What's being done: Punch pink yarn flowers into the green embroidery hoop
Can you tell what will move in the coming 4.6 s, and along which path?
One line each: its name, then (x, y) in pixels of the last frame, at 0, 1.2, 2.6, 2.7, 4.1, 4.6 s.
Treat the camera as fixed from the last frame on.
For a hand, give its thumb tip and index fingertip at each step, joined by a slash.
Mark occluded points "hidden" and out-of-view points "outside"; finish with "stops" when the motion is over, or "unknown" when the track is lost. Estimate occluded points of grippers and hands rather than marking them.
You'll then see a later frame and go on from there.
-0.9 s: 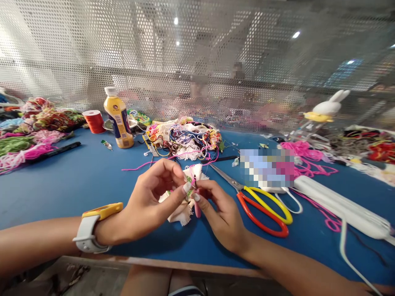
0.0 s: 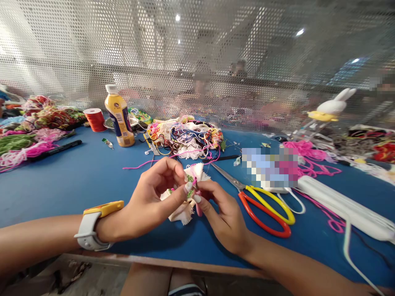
pink punch needle: (198, 204) (198, 202) (200, 197) (200, 196) (195, 181) (195, 182)
long pink yarn strand: (210, 161) (209, 161) (209, 161) (209, 162) (195, 163) (195, 163)
left hand: (194, 185)/(183, 181) (195, 190)/(185, 185) (195, 189)/(189, 181) (195, 188)/(191, 179) (183, 164)/(177, 173) (183, 165)/(178, 175)
right hand: (196, 197)/(191, 190) (196, 198)/(191, 192) (197, 199)/(191, 191) (197, 198)/(192, 190) (264, 157)/(258, 151) (252, 163)/(266, 150)

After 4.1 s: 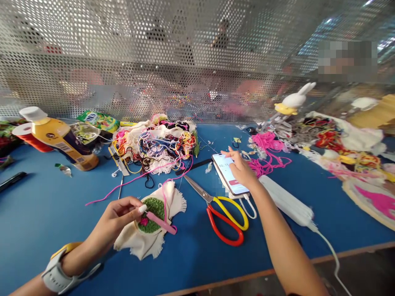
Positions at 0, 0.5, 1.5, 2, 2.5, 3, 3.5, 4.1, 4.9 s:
right hand: (230, 165)/(225, 160) (219, 174)/(233, 156) (220, 165)/(226, 157) (218, 168)/(233, 150) (217, 168)/(227, 154) (242, 187)/(233, 169) (239, 180)/(234, 169) (241, 182)/(233, 168) (241, 155)/(235, 149)

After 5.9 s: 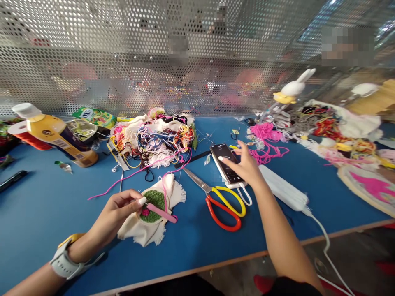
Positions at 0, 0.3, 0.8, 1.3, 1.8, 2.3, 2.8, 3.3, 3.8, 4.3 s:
pink punch needle: (161, 213) (161, 213) (160, 214) (160, 208) (160, 222) (162, 215) (163, 216) (163, 223) (163, 223) (160, 222)
left hand: (146, 200)/(143, 205) (144, 201)/(143, 205) (145, 201)/(143, 206) (154, 199)/(151, 200) (148, 198)/(151, 188) (145, 205)/(146, 182) (146, 202)/(153, 198) (140, 205)/(140, 196) (142, 234)/(146, 226) (143, 212)/(144, 209)
right hand: (221, 158)/(237, 141) (215, 163)/(231, 142) (218, 162)/(231, 144) (162, 216)/(157, 195) (154, 217)/(148, 213) (158, 209)/(150, 211) (159, 214)/(149, 215) (159, 217)/(146, 232) (158, 216)/(149, 227) (156, 219)/(153, 223)

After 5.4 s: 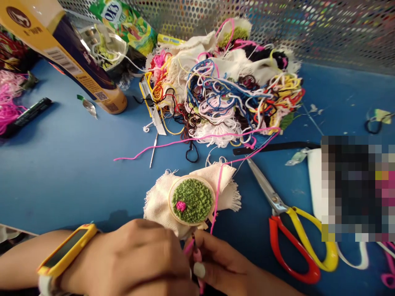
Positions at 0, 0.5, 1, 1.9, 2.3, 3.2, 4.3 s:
pink punch needle: (198, 261) (204, 262) (205, 253) (204, 248) (204, 248) (212, 242) (218, 243)
long pink yarn strand: (220, 177) (220, 179) (220, 179) (219, 179) (219, 179) (220, 179) (226, 183)
left hand: (186, 292)/(198, 291) (183, 268)/(186, 256) (178, 242)/(184, 242) (176, 241)/(188, 236) (178, 240)/(189, 230) (186, 232)/(198, 230) (194, 249)/(206, 242)
right hand: (194, 264)/(187, 269) (197, 250)/(177, 247) (195, 247)/(185, 240) (195, 242)/(188, 239) (195, 243)/(191, 244) (204, 245)/(199, 227) (208, 231)/(209, 251)

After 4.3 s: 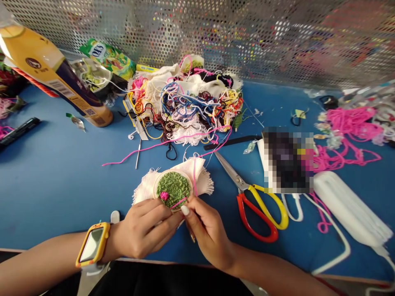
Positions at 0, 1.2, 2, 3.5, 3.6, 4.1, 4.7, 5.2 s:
pink punch needle: (193, 215) (181, 214) (180, 217) (181, 212) (183, 212) (184, 220) (202, 191) (203, 152)
long pink yarn strand: (195, 169) (190, 164) (191, 165) (191, 164) (191, 165) (192, 166) (212, 247) (198, 210)
left hand: (174, 221)/(183, 214) (166, 210)/(174, 212) (169, 210)/(166, 214) (169, 209)/(171, 213) (171, 211)/(176, 214) (176, 215)/(172, 227) (192, 180)/(193, 169) (191, 66)/(181, 106)
right hand: (185, 207)/(188, 225) (178, 212)/(180, 205) (177, 217)/(180, 210) (182, 211)/(183, 196) (185, 211)/(186, 200) (183, 213)/(181, 221) (205, 165)/(200, 182) unknown

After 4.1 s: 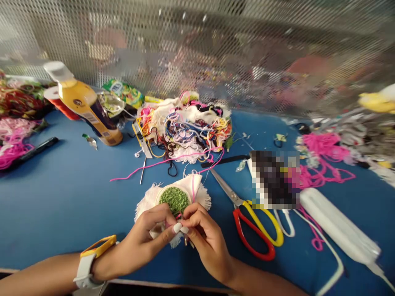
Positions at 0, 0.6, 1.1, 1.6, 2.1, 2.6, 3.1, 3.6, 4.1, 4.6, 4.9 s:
pink punch needle: (186, 230) (201, 197) (202, 168) (203, 175) (200, 179) (198, 201) hidden hidden hidden hidden hidden
long pink yarn strand: (193, 181) (211, 248) (199, 215) (191, 218) (187, 210) (185, 228) hidden hidden hidden hidden hidden
left hand: (179, 225)/(175, 238) (194, 188)/(194, 181) (194, 121)/(186, 137) (190, 120)/(186, 136) (204, 138)/(193, 147) (192, 150)/(176, 166) unknown
right hand: (185, 224)/(184, 232) (203, 176)/(200, 191) (221, 96)/(204, 139) (193, 124)/(189, 111) (206, 116)/(206, 137) (244, 111)/(215, 153) unknown

